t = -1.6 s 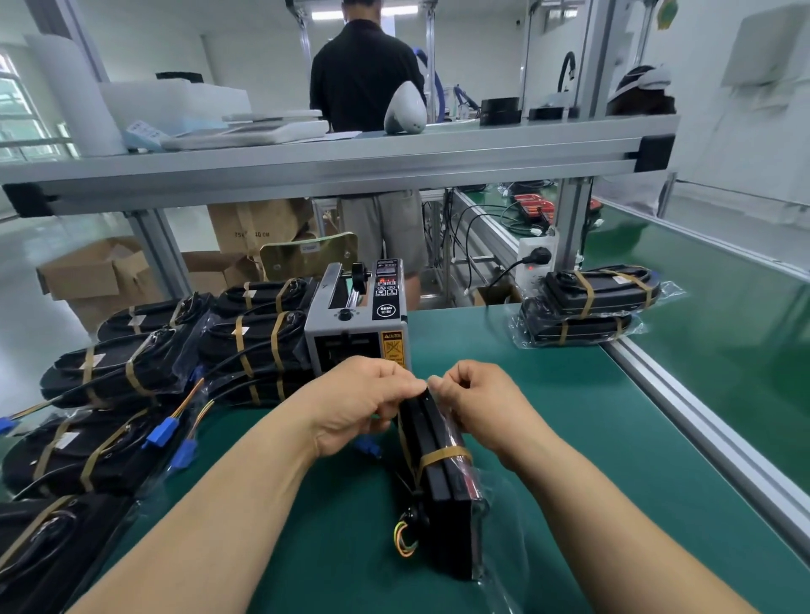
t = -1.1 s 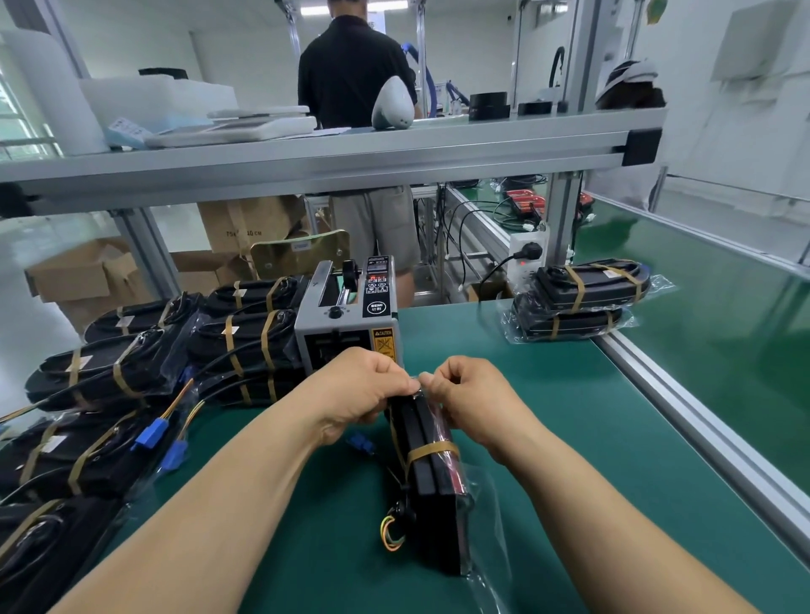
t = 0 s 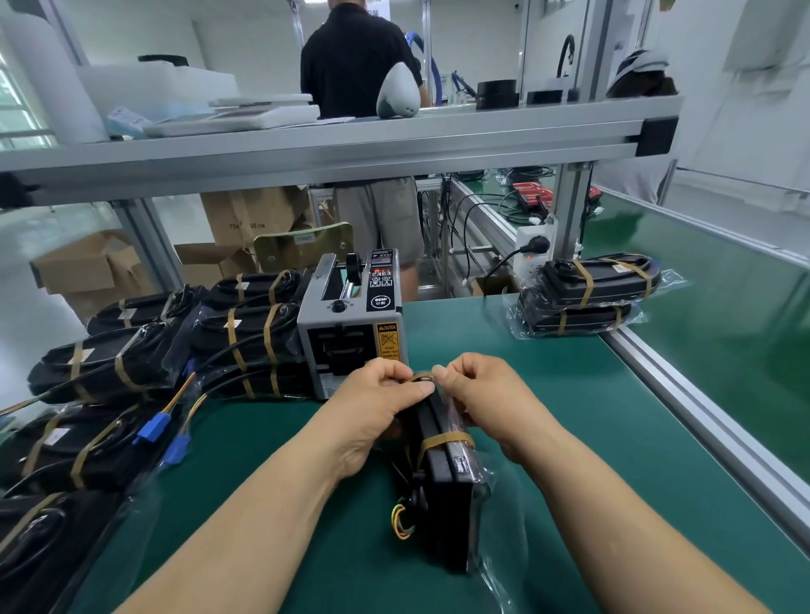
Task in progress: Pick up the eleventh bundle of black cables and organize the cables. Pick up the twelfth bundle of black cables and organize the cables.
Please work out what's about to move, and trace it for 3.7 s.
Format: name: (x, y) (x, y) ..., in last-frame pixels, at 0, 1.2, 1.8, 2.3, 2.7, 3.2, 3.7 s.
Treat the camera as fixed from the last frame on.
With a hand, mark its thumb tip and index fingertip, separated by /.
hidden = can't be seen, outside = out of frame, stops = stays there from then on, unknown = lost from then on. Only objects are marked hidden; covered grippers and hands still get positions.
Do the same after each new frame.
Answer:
black banded unit with cable in plastic wrap: (440, 471) (282, 342) (219, 269) (267, 278) (256, 281) stops
left hand: (433, 382)/(420, 376) (176, 264)/(208, 317) (143, 259)/(149, 266) (213, 272)/(210, 275) (203, 238)/(200, 247) (482, 242)/(490, 244) (593, 264)/(544, 257)
right hand: (430, 366)/(447, 387) (295, 243)/(280, 279) (251, 264)/(245, 244) (282, 262)/(285, 267) (268, 231)/(271, 230) (491, 257)/(492, 231) (616, 278)/(646, 307)

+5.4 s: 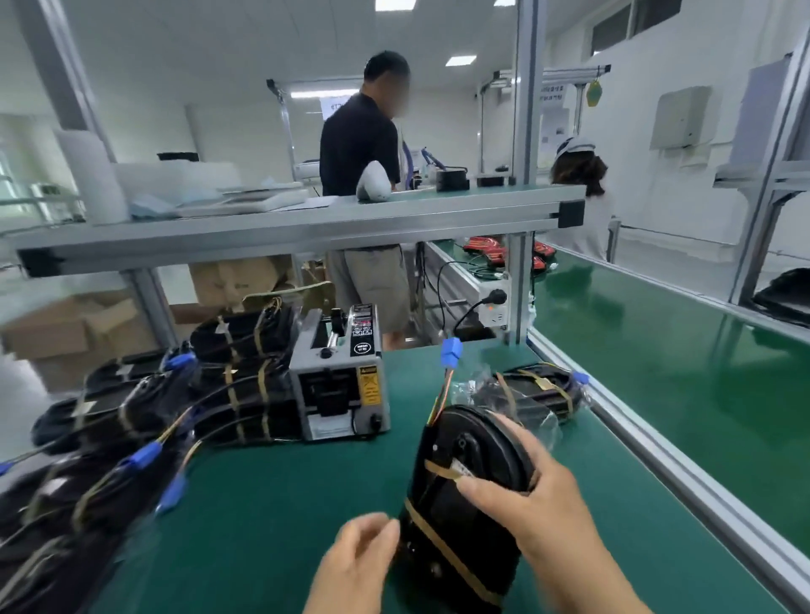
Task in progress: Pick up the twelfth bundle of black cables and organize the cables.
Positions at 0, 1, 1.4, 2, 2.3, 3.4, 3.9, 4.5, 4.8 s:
black banded unit with cable and blue connector: (466, 506) (445, 507) (435, 498) (455, 495) (446, 499) stops
left hand: (378, 530)/(385, 527) (388, 443)/(403, 434) (323, 391)/(331, 401) (345, 368)/(343, 376) (439, 418)/(429, 429) (435, 426)/(415, 440) (430, 422)/(408, 430) (436, 436)/(412, 428) (400, 427)/(390, 412)
right hand: (460, 510)/(471, 422) (441, 488)/(446, 419) (434, 484)/(436, 419) (440, 497)/(442, 418) (434, 506)/(438, 427) (425, 511)/(428, 433) (421, 514)/(425, 430) (422, 510)/(428, 430) (427, 507)/(430, 425)

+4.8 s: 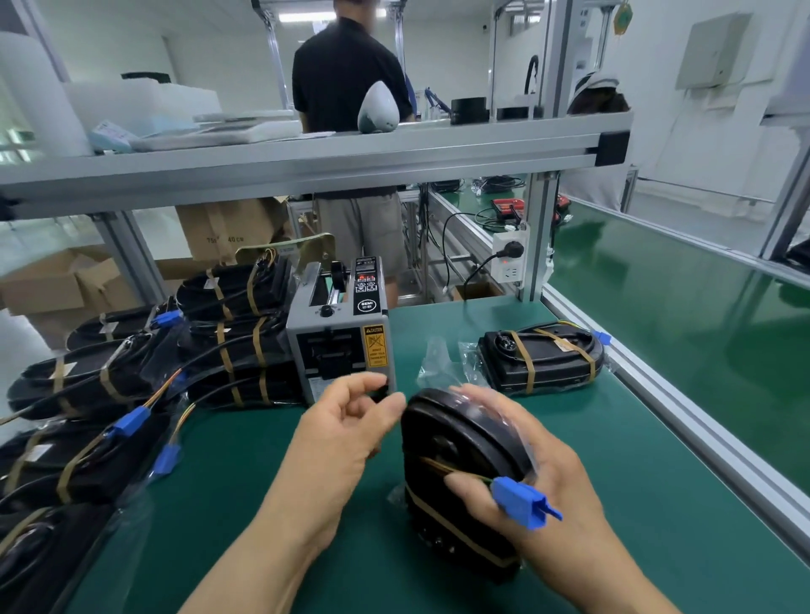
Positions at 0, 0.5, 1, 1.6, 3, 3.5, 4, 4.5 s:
black banded unit with cable and blue connector: (464, 481) (409, 466) (437, 484) (440, 491) (423, 450) (426, 450) (433, 460) (436, 461)
left hand: (414, 400)/(400, 381) (419, 491)/(414, 412) (437, 509)/(445, 413) (439, 519)/(451, 427) (325, 357)/(330, 366) (330, 346)/(325, 352) (443, 431)/(433, 435) (444, 434)/(429, 442)
right hand: (447, 493)/(451, 399) (502, 496)/(483, 395) (513, 433)/(468, 437) (475, 447)/(471, 439) (454, 451)/(470, 464) (458, 452)/(471, 468) (459, 446)/(452, 434) (462, 446)/(449, 434)

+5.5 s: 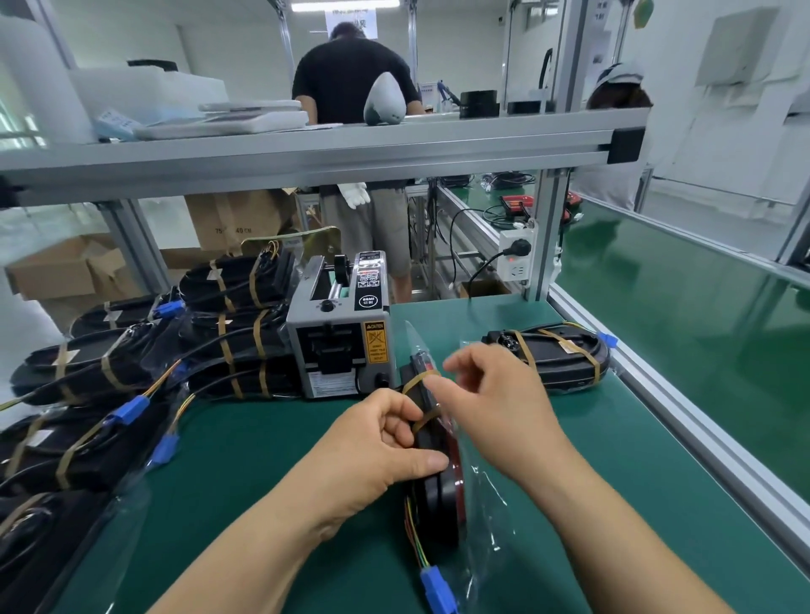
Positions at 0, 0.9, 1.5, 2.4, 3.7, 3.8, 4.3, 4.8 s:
black banded unit with cable and blue connector: (433, 456) (442, 451) (448, 449) (438, 453) (445, 452) (446, 453) (449, 450) (467, 466)
left hand: (449, 465)/(426, 417) (322, 348)/(330, 356) (340, 337)/(335, 341) (416, 353)/(407, 357) (433, 350)/(419, 358) (431, 347)/(419, 358) (426, 351)/(424, 356) (402, 356)/(420, 362)
right hand: (424, 378)/(444, 380) (427, 316)/(437, 344) (443, 318)/(449, 350) (434, 323)/(433, 348) (437, 322)/(436, 344) (438, 322)/(440, 351) (436, 306)/(440, 350) (410, 396)/(422, 401)

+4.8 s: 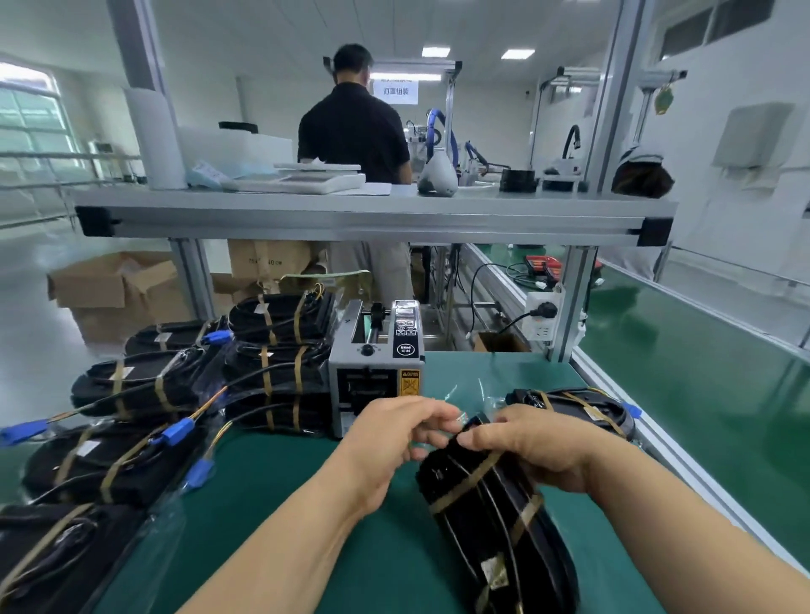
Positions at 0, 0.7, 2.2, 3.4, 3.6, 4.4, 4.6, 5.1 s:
black banded unit with cable and blue connector: (500, 525) (474, 473) (461, 484) (454, 479) (424, 465) (412, 496) (419, 489) (433, 496)
left hand: (446, 409)/(460, 417) (368, 384)/(367, 388) (462, 429)/(455, 438) (461, 443)/(431, 422) (438, 451)/(428, 408) (427, 552)/(428, 486) (425, 486)/(418, 457) (366, 386)/(372, 394)
right hand: (449, 448)/(456, 454) (475, 470)/(480, 404) (510, 441)/(465, 416) (509, 457)/(471, 418) (436, 508)/(435, 441) (451, 498)/(426, 469) (463, 504)/(443, 460) (483, 514)/(467, 469)

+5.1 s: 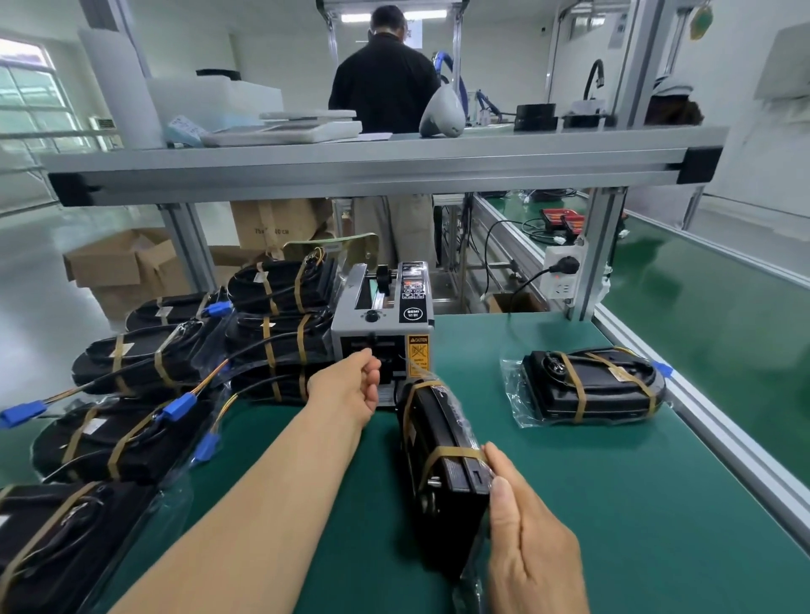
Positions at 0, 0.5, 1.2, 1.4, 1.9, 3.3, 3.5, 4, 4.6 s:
left hand: (371, 354)/(378, 362) (397, 367)/(394, 377) (474, 472)/(452, 482) (468, 471)/(444, 479) (466, 460)/(433, 455) (460, 493)/(430, 460) (415, 403)/(407, 416) (371, 351)/(373, 360) (396, 355)/(392, 362)
right hand: (499, 489)/(480, 440) (504, 487)/(477, 434) (482, 491)/(462, 451) (472, 483)/(455, 452) (470, 483)/(447, 456) (428, 372)/(438, 400) (429, 370)/(441, 392) (442, 370)/(454, 392) (442, 369)/(455, 393)

